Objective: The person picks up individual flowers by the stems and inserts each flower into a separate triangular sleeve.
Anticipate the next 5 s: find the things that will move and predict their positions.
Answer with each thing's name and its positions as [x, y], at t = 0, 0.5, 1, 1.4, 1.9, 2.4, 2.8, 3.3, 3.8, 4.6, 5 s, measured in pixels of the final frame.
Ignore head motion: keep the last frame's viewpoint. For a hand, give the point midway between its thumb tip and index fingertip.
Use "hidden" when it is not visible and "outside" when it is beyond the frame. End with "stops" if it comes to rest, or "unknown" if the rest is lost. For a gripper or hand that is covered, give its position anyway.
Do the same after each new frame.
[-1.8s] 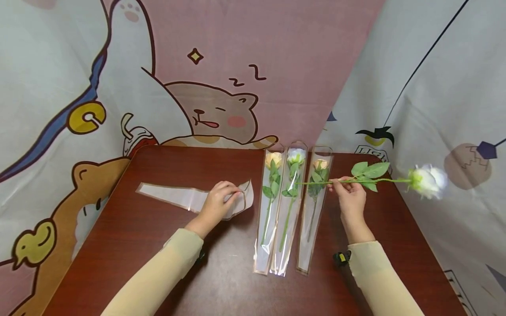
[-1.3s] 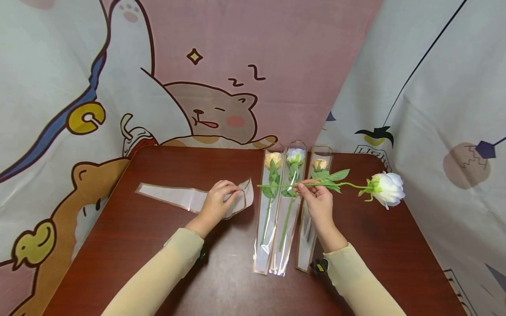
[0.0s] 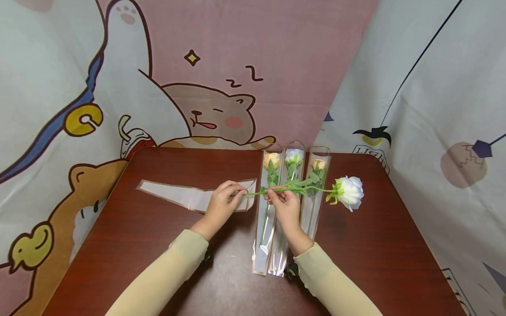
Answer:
pale blue-white rose with green stem: [299, 187] [295, 188] [295, 190] [291, 193] [289, 187] [278, 178] [274, 174] [271, 173] [269, 175] [271, 173] [274, 175]
clear triangular flower sleeve: [199, 199] [200, 199] [200, 198] [203, 196] [204, 196] [201, 209] [199, 216] [199, 216] [202, 208] stops
right hand: [271, 191] [267, 191] [267, 191] [262, 193] [264, 191] [260, 192] [265, 187] [260, 189] [259, 188] [266, 187] [270, 187]

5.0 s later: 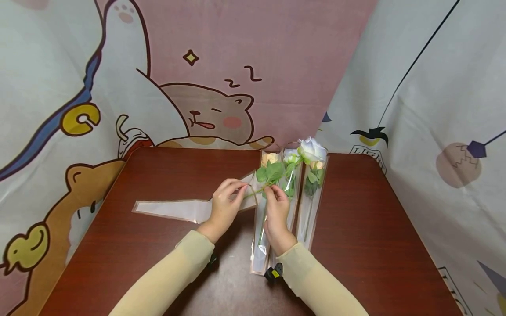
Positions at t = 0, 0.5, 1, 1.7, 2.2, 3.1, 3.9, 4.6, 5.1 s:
pale blue-white rose with green stem: [273, 175] [273, 181] [277, 182] [273, 181] [268, 182] [259, 186] [254, 187] [248, 189] [239, 191]
clear triangular flower sleeve: [200, 210] [203, 198] [201, 196] [201, 197] [199, 205] [199, 208] [199, 208] [199, 206] [199, 203]
right hand: [268, 187] [269, 189] [270, 186] [278, 181] [276, 182] [269, 185] [268, 184] [269, 186] [264, 186]

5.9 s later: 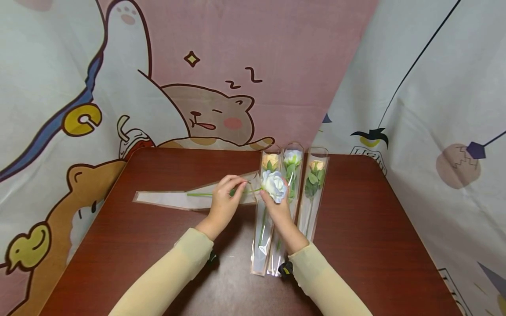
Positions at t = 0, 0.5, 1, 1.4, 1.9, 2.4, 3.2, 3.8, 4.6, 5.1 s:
pale blue-white rose with green stem: [235, 192] [234, 191] [228, 193] [222, 195] [220, 195] [216, 197] [211, 199] stops
right hand: [274, 185] [284, 178] [274, 183] [268, 186] [268, 192] [264, 191] [258, 194] [258, 195] [261, 208] [259, 203]

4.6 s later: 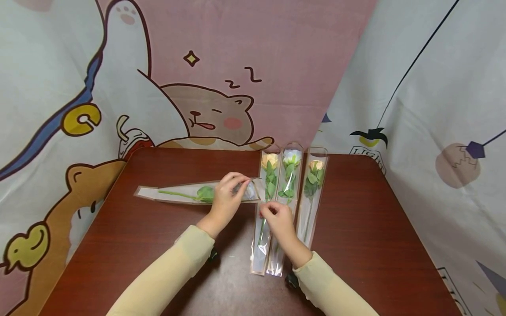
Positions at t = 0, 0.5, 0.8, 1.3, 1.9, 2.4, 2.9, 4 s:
pale blue-white rose with green stem: [208, 195] [210, 195] [211, 192] [216, 192] [224, 182] [232, 168] [237, 168] hidden
clear triangular flower sleeve: [201, 193] [203, 193] [204, 191] [209, 188] [221, 182] [231, 171] [235, 186] hidden
left hand: [252, 181] [257, 184] [254, 179] [226, 169] [224, 167] [223, 153] [224, 158] unknown
right hand: [260, 207] [258, 202] [260, 198] [261, 197] [261, 178] [242, 178] [249, 172] unknown

